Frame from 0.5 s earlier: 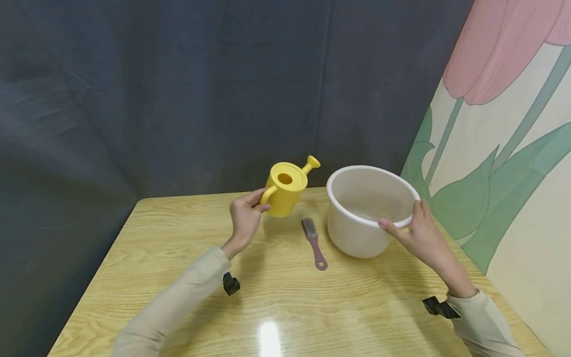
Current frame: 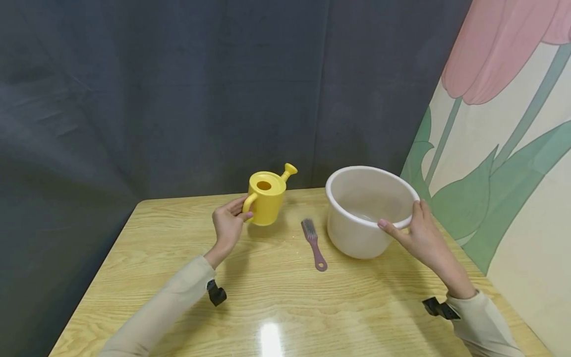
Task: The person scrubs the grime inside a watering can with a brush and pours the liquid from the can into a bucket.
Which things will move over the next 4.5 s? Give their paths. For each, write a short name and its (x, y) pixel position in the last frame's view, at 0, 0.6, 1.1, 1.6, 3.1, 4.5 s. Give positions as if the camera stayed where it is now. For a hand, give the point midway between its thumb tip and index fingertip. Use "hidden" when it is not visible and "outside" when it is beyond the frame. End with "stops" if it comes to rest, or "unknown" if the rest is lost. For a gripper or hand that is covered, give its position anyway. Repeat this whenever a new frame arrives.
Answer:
yellow watering can: (266, 199) (244, 207) (229, 217) (214, 224) (206, 230) (206, 231)
left hand: (257, 203) (237, 211) (221, 223) (207, 232) (200, 237) (202, 239)

